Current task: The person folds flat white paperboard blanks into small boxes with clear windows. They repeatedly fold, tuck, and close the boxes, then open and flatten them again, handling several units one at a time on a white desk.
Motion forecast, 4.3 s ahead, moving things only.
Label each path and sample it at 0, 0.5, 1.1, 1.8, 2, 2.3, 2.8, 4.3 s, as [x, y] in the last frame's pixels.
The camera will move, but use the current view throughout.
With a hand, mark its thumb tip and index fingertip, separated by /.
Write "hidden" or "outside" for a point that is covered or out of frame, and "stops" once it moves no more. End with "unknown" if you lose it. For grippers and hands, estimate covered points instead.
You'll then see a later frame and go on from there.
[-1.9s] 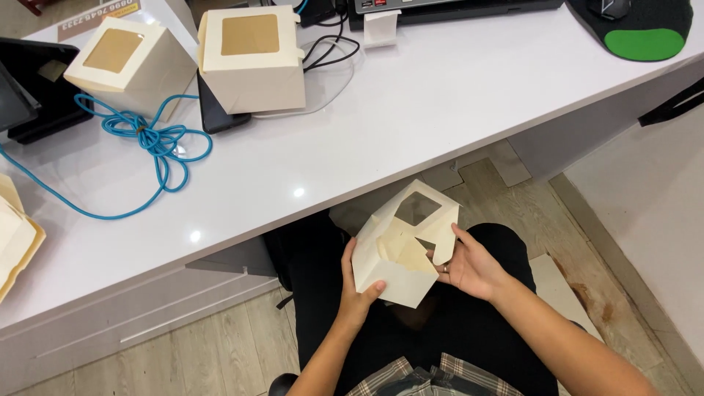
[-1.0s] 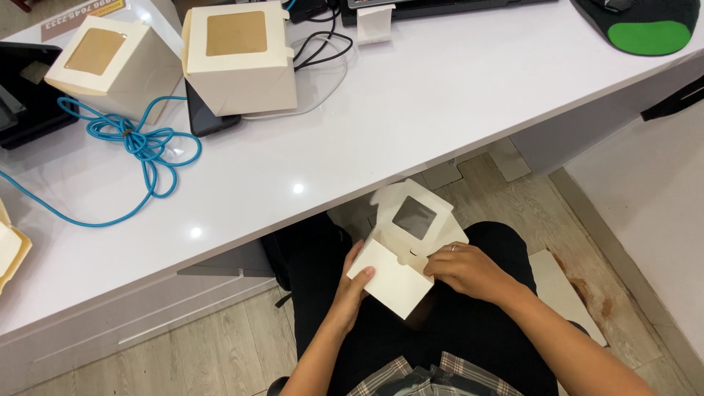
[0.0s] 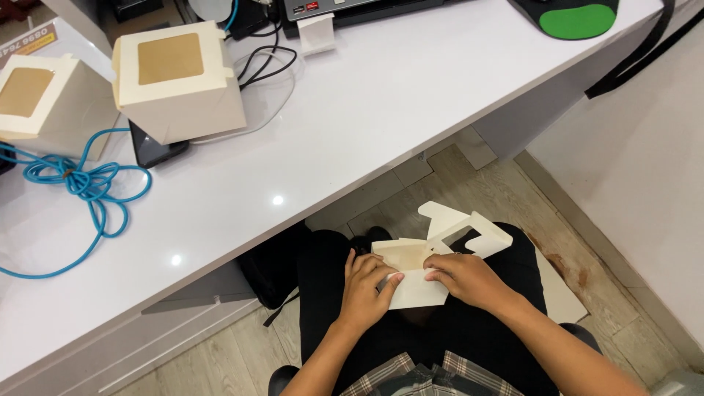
white window box blank: [427, 255] [436, 245] [388, 240] [383, 244] [398, 241] [429, 228] [416, 245] [429, 288]
left hand: [401, 276]/[398, 276] [399, 271]/[396, 266] [350, 287]/[349, 288] [366, 296]/[358, 288] [380, 287]/[374, 281] [408, 279]/[405, 273] [368, 258]/[368, 246] [368, 288]/[379, 269]
right hand: [427, 277]/[426, 271] [438, 271]/[433, 273] [401, 270]/[401, 273] [404, 261]/[408, 267] [418, 260]/[413, 248] [435, 273]/[430, 269] [434, 284]/[430, 290] [418, 260]/[411, 255]

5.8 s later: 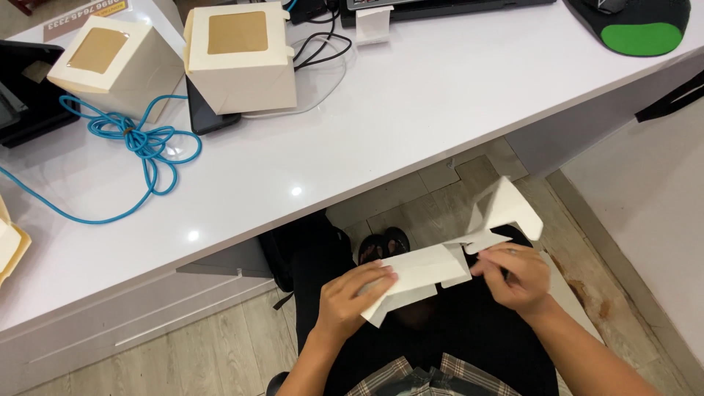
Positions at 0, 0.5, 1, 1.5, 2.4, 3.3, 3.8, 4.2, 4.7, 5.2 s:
white window box blank: [445, 259] [474, 214] [431, 194] [409, 142] [412, 190] [443, 191] [440, 178] [439, 174] [426, 166] [427, 161]
assembled white window box: [241, 59] [241, 59] [241, 59] [241, 59] [241, 59] [241, 59] [241, 59] [241, 59] [242, 57] [259, 59]
left hand: [385, 278]/[391, 272] [317, 235]/[311, 218] [336, 245]/[325, 212] [387, 247]/[358, 214] [422, 328]/[428, 270] [393, 140]/[400, 115] [356, 32]/[370, 33] unknown
right hand: [486, 255]/[480, 251] [694, 337]/[673, 310] [469, 293]/[485, 209] [563, 212]/[515, 124] [487, 259]/[491, 187] [533, 229]/[532, 187] [530, 222]/[532, 186] [533, 218]/[535, 179] [487, 244]/[521, 175] [488, 222]/[507, 173]

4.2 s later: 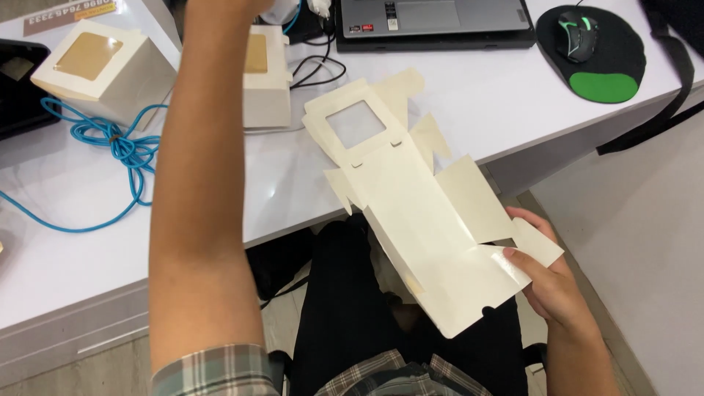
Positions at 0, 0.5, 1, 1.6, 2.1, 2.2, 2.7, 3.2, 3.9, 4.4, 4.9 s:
white window box blank: [424, 204] [412, 197] [413, 190] [420, 181] [405, 183] [406, 183] [396, 179] [393, 176] [384, 202] [403, 238] [377, 221]
assembled white window box: [264, 79] [239, 81] [258, 87] [261, 75] [161, 50] [71, 46] [67, 38] [73, 44] [81, 45] stops
right hand: [507, 253]/[510, 215] [466, 276]/[498, 212] [467, 253]/[486, 207] [468, 249]/[484, 212] [465, 248]/[476, 218] [467, 248]/[475, 221] [462, 244]/[469, 218] [458, 243]/[465, 218] [444, 274]/[453, 228] [496, 294]/[538, 243] [441, 298]/[441, 293]

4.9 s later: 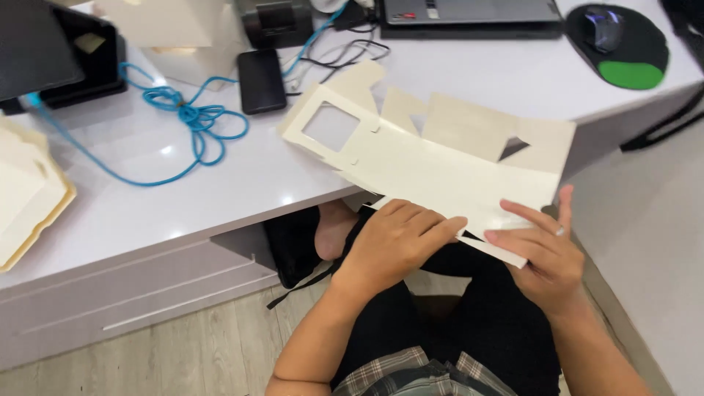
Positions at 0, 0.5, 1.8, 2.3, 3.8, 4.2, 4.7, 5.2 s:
white window box blank: [435, 171] [417, 158] [447, 162] [451, 159] [424, 164] [420, 170] [411, 175] [414, 193]
left hand: [441, 224]/[458, 218] [397, 216]/[422, 218] [451, 210]/[455, 214] [443, 216]/[466, 210] [433, 218]/[460, 205] [438, 221]/[470, 202] [445, 218]/[484, 202] [451, 254]/[467, 251]
right hand: [493, 243]/[495, 237] [493, 219]/[478, 228] [515, 230]/[514, 230] [519, 218]/[525, 220] [492, 220]/[501, 219] [486, 213]/[481, 215] [479, 220]/[467, 219] [518, 195]/[553, 156]

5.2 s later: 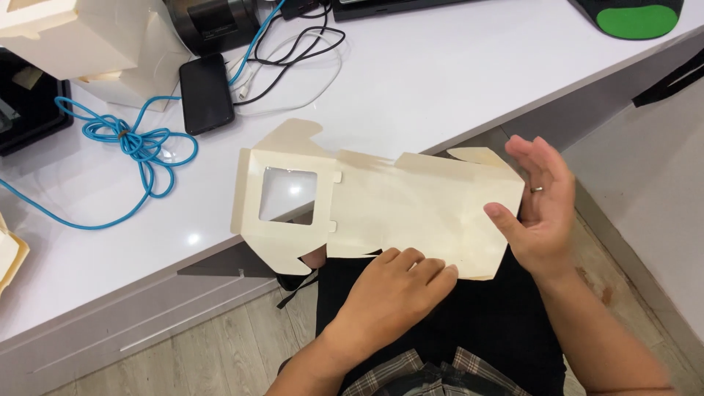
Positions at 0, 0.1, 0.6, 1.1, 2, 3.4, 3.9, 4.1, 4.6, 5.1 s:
white window box blank: [380, 209] [389, 208] [391, 211] [409, 242] [394, 255] [349, 243] [344, 245] [333, 246] [328, 216] [419, 157]
left hand: [429, 271]/[444, 270] [432, 276]/[451, 275] [432, 274]/[455, 274] [418, 241]/[426, 233] [389, 224]/[408, 231] [403, 233]/[412, 243] [417, 244]/[436, 243] [421, 244]/[430, 243] [429, 251]/[431, 259] [369, 230]/[328, 165]
right hand: [497, 202]/[534, 152] [501, 187]/[519, 159] [491, 187]/[493, 175] [493, 206]/[491, 202] [488, 252]/[468, 242] [462, 286]/[438, 258] [441, 271]/[433, 241] [434, 277]/[424, 232] [442, 287]/[427, 215] [499, 212]/[482, 164]

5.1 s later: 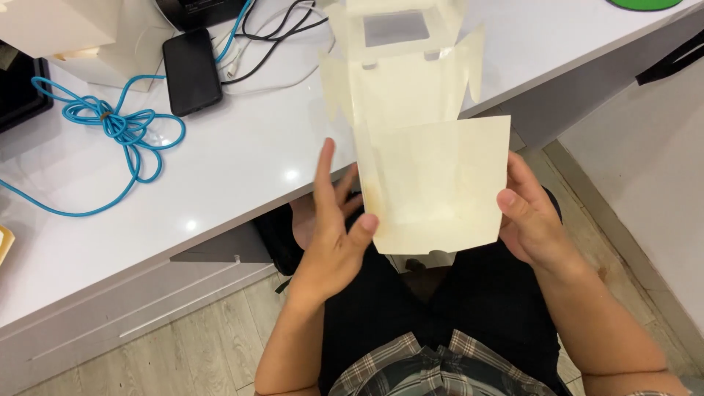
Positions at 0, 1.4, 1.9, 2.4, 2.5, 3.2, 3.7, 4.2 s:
white window box blank: [418, 137] [518, 216] [502, 206] [506, 205] [509, 206] [506, 201] [501, 199] [495, 196]
left hand: [366, 213]/[322, 146] [439, 275]/[447, 229] [435, 266]/[436, 223] [434, 264]/[438, 227] [434, 260]/[441, 226] [432, 256]/[435, 222] [435, 236]/[429, 189] [435, 232]/[434, 202]
right hand: [501, 194]/[483, 144] [598, 236]/[541, 188] [507, 226]/[504, 210] [510, 227]/[511, 209] [507, 229]/[508, 213] [497, 224]/[510, 201] [479, 225]/[497, 185] [483, 223]/[502, 169]

